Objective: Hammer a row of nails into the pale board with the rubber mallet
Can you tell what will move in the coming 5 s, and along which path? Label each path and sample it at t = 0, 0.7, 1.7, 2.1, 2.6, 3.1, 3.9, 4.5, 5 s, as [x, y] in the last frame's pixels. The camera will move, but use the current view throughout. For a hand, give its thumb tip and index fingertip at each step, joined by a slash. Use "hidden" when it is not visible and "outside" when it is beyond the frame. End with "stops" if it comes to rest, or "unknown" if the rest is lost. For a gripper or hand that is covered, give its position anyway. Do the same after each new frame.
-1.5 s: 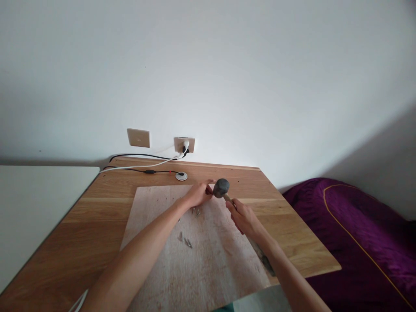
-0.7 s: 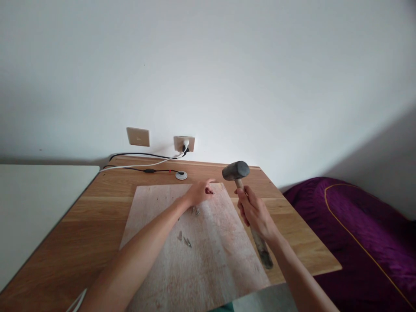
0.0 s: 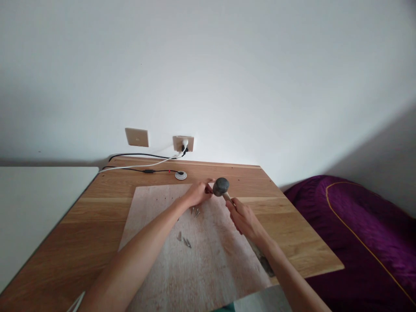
rubber mallet with wooden handle: [229, 201] [236, 193] [239, 193] [232, 204] stops
left hand: [209, 195]/[216, 182] [212, 196]/[217, 182] [211, 196]/[216, 182] [210, 195]/[217, 182] [214, 195]/[217, 185] [188, 210]/[196, 208] [192, 216]/[196, 211] [193, 217]/[198, 211] [197, 212]/[198, 209]
right hand: [226, 201]/[229, 210] [233, 194]/[231, 202] [235, 194]/[233, 201] [231, 204]/[229, 212] stops

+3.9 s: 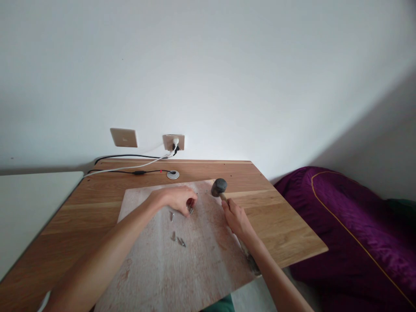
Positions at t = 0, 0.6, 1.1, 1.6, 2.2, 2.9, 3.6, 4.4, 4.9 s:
small metal nail: hidden hidden hidden hidden hidden [191, 208] [196, 189] [199, 192] [197, 192]
left hand: [185, 216]/[189, 210] [186, 217]/[191, 210] [190, 211]/[191, 209] [188, 207]/[191, 209] [186, 215]/[190, 210] [187, 213]/[190, 212] [197, 190]/[197, 189] [198, 194]/[198, 193] [196, 195]/[198, 190]

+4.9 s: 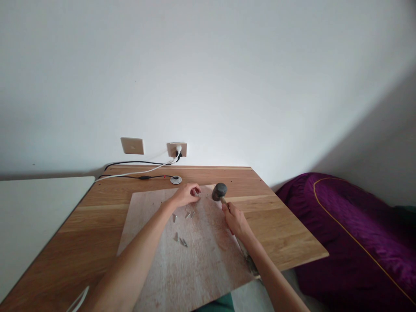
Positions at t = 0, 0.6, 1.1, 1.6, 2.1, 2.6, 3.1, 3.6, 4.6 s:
rubber mallet with wooden handle: [225, 205] [225, 205] [225, 204] [225, 204] [226, 205] [218, 194] [216, 197] [214, 200] [214, 201]
left hand: [197, 199]/[200, 194] [200, 198]/[197, 197] [199, 199]/[198, 197] [202, 196]/[198, 197] [201, 196]/[198, 198] [195, 180]/[194, 188] [194, 198]/[198, 196] stops
right hand: [224, 205]/[222, 212] [224, 205]/[222, 212] [224, 205]/[222, 212] [225, 205]/[222, 213] [224, 205]/[223, 213] [216, 194]/[215, 202] [213, 198]/[211, 205] [212, 200]/[211, 208] [213, 202]/[213, 209]

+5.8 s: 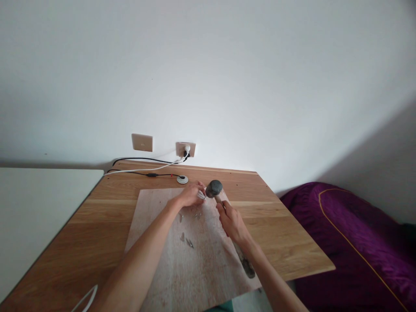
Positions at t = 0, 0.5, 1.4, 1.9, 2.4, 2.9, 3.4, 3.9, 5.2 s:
rubber mallet with wooden handle: [220, 204] [219, 206] [222, 204] [220, 205] [226, 212] [231, 219] stops
small metal nail: hidden hidden hidden hidden hidden hidden hidden [197, 217] [198, 194]
left hand: [203, 202]/[205, 198] [202, 199]/[205, 198] [203, 200]/[204, 199] [203, 200]/[206, 196] [205, 203]/[207, 195] [206, 198]/[206, 194] [205, 196]/[206, 195] [195, 219]/[203, 213] [197, 194]/[198, 197]

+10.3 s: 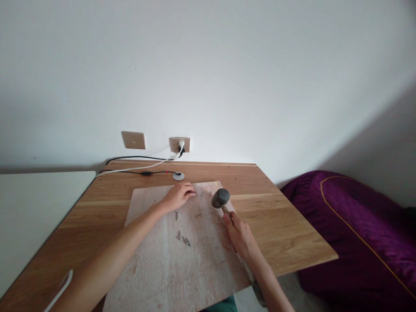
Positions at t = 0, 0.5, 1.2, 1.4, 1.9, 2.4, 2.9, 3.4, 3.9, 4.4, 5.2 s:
rubber mallet with wooden handle: [227, 214] [227, 214] [227, 214] [227, 213] [209, 200] stops
left hand: [194, 193]/[195, 197] [195, 195]/[193, 196] [194, 194]/[194, 196] [194, 197]/[193, 196] [189, 196]/[192, 198] [188, 196]/[191, 197] [193, 196]/[193, 198] [190, 197]/[192, 195] [186, 192]/[190, 192] stops
right hand: [226, 215]/[226, 226] [226, 215]/[227, 226] [226, 215]/[227, 225] [226, 215]/[226, 225] [208, 200]/[209, 209] [205, 202]/[206, 210] [204, 198]/[204, 207] stops

